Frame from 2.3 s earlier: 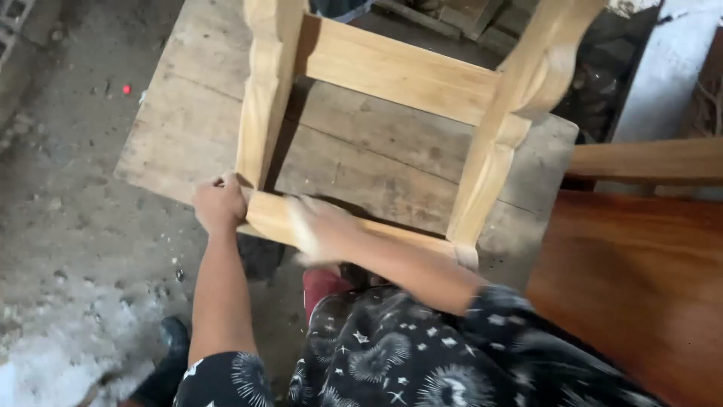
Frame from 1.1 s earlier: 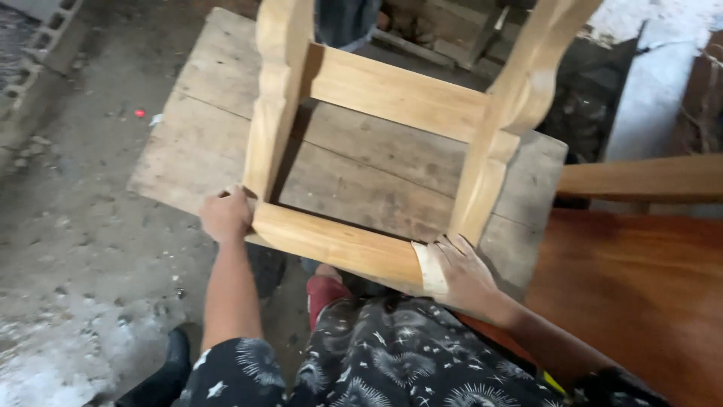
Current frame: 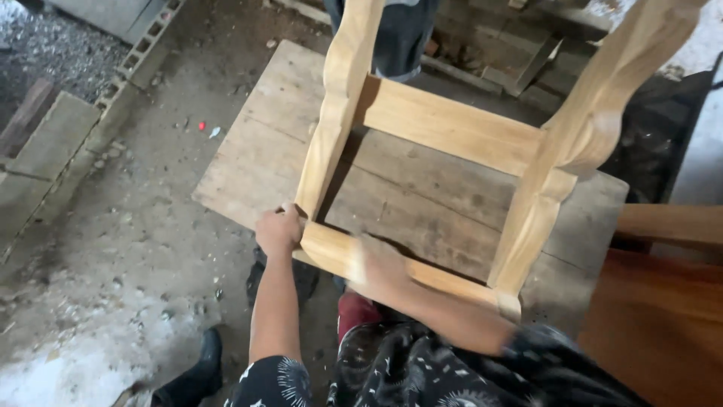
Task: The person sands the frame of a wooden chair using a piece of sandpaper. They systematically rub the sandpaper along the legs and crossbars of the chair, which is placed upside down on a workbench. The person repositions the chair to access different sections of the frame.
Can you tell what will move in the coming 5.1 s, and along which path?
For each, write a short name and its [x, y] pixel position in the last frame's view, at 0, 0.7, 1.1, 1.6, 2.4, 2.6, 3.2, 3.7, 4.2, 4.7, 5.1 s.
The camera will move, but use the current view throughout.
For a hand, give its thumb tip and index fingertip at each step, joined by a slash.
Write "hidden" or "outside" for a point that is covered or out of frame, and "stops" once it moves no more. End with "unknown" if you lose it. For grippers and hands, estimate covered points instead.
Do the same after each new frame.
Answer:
pale sandpaper sheet: [358, 261] [414, 281] [352, 258] [381, 267] [414, 281] [325, 254] [413, 287] [342, 262] [364, 253] [276, 179] [327, 218]
light wooden chair frame: [435, 175] [436, 179] [436, 181] [440, 177] [433, 186] [422, 193] [440, 201] [434, 202] [436, 182] [397, 151] [389, 144]
left hand: [288, 209]/[286, 222] [291, 209]/[290, 219] [295, 212]/[293, 225] [290, 207]/[291, 218] [294, 207]/[290, 221] [291, 212]/[292, 221] [274, 212]/[278, 214] [347, 270]/[329, 272] [373, 245]/[330, 273] [279, 166]/[231, 188] [335, 198]/[307, 211]
right hand: [348, 280]/[355, 241] [397, 295]/[409, 261] [346, 264]/[349, 238] [367, 300]/[377, 256] [405, 291]/[409, 251] [326, 265]/[326, 227] [396, 296]/[405, 270] [360, 288]/[342, 250] [443, 337]/[436, 269] [350, 291]/[361, 234] [350, 285]/[365, 237]

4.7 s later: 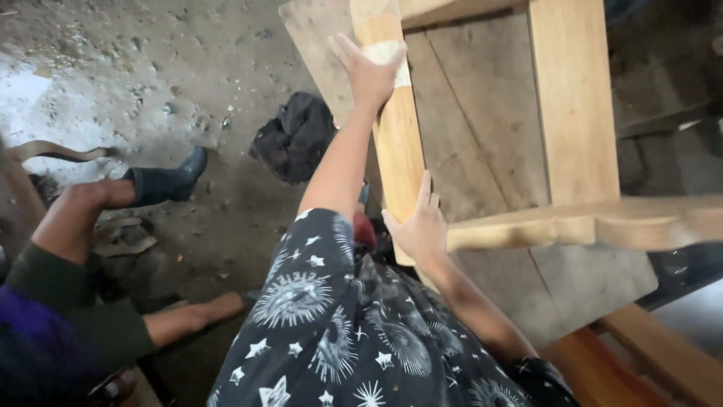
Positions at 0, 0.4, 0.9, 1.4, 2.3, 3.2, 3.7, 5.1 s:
pale sandpaper sheet: [387, 59] [408, 135] [399, 94] [392, 11] [405, 118] outside [404, 69] [390, 3]
light wooden chair frame: [525, 119] [518, 106] [521, 98] [521, 91] [523, 103] [524, 102] [519, 103] [517, 105]
left hand: [403, 47]/[337, 34] [433, 122]/[391, 113] [413, 82]/[369, 67] outside [420, 111]/[362, 92] outside [414, 56]/[377, 53] outside
right hand: [385, 213]/[431, 172] [385, 208]/[429, 176] [391, 201]/[434, 165] [392, 196]/[435, 166] [401, 202]/[434, 168] [401, 198]/[434, 166] [400, 197]/[434, 166] [405, 193]/[439, 164]

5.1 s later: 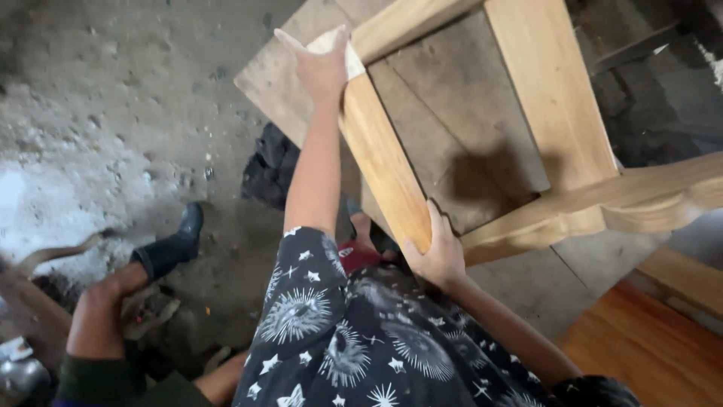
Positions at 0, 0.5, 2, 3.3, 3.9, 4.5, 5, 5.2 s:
pale sandpaper sheet: [337, 51] [385, 155] [387, 153] [439, 228] [431, 237] [433, 258] [434, 275] [461, 289]
light wooden chair frame: [491, 124] [504, 138] [529, 173] [530, 175] [526, 181] [535, 178] [539, 192] [548, 212]
left hand: [343, 29]/[271, 32] [393, 137]/[348, 120] [418, 157]/[355, 144] [458, 225]/[405, 203] [435, 235]/[401, 218] [396, 137]/[366, 107] [463, 292]/[454, 269] [452, 283]/[465, 268]
right hand: [408, 241]/[431, 200] [437, 249]/[450, 233] [470, 252]/[469, 253] [469, 250]/[468, 247] [471, 246]/[470, 246] [475, 248]/[470, 247] [481, 286]/[484, 286] [512, 314]/[515, 316]

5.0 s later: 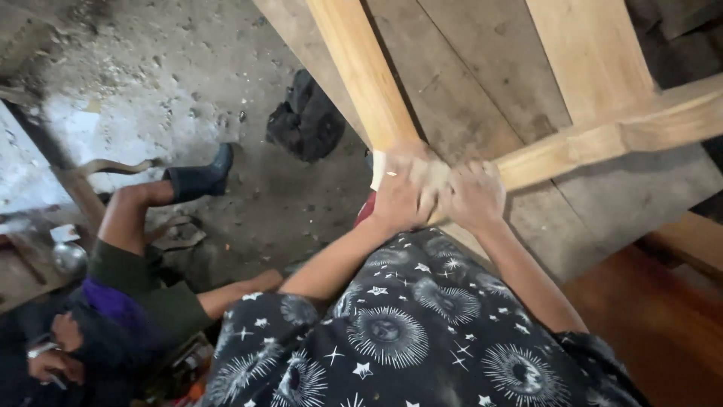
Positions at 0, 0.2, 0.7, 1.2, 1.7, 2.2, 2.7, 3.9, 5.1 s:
pale sandpaper sheet: [404, 172] [421, 176] [423, 190] [413, 165] [416, 170] [432, 189] [394, 134] [365, 76] [346, 62]
light wooden chair frame: [525, 68] [535, 95] [514, 99] [502, 93] [512, 64] [531, 59] [533, 61] stops
left hand: [433, 194]/[428, 169] [412, 167]/[429, 152] [419, 197]/[435, 192] [408, 185]/[426, 188] [415, 199]/[436, 199] [417, 227]/[456, 211] [383, 193]/[417, 130] [366, 114]/[386, 101] [355, 92]/[367, 81]
right hand: [451, 186]/[455, 187] [483, 223]/[486, 226] [482, 221]/[474, 215] [459, 209]/[482, 178] [481, 207]/[518, 192] [487, 213]/[528, 222] [496, 214]/[523, 228] [483, 223]/[513, 233] [483, 239]/[499, 236]

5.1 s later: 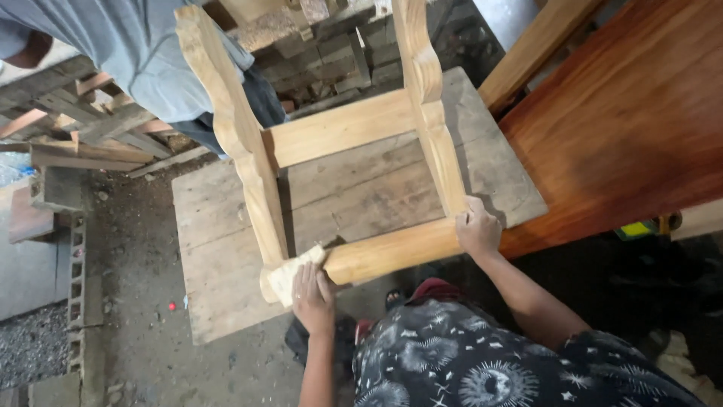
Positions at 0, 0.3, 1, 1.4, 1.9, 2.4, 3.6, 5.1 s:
pale sandpaper sheet: [297, 275] [410, 238] [430, 254] [291, 287] [352, 251] [405, 238] [360, 267] [350, 264]
left hand: [319, 276]/[316, 264] [429, 258]/[432, 243] [444, 281]/[448, 267] [315, 297]/[310, 280] [369, 266]/[367, 250] [423, 260]/[425, 245] [357, 277]/[361, 246] [284, 238]/[303, 220]
right hand: [464, 214]/[464, 202] [463, 214]/[463, 202] [463, 214]/[463, 202] [466, 214]/[464, 206] [466, 215]/[464, 207] [466, 214]/[464, 207] [466, 212]/[465, 204] [343, 279]/[338, 247]

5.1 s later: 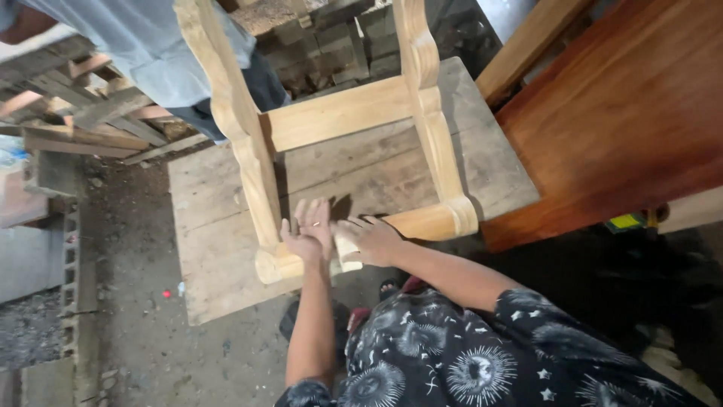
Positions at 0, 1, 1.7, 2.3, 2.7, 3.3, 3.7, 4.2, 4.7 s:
pale sandpaper sheet: [348, 245] [444, 212] [453, 219] [451, 219] [378, 246] [348, 259] [443, 222] [421, 230] [339, 264]
left hand: [284, 220]/[302, 203] [259, 243]/[263, 251] [279, 236]/[266, 248] [290, 240]/[283, 259] [302, 249]/[289, 266] stops
right hand: [341, 260]/[337, 229] [432, 223]/[423, 206] [451, 230]/[446, 212] [453, 230]/[449, 216] [370, 270]/[376, 255] [341, 275]/[326, 253] [436, 233]/[424, 211] [406, 252]/[393, 221] [330, 283]/[314, 264]

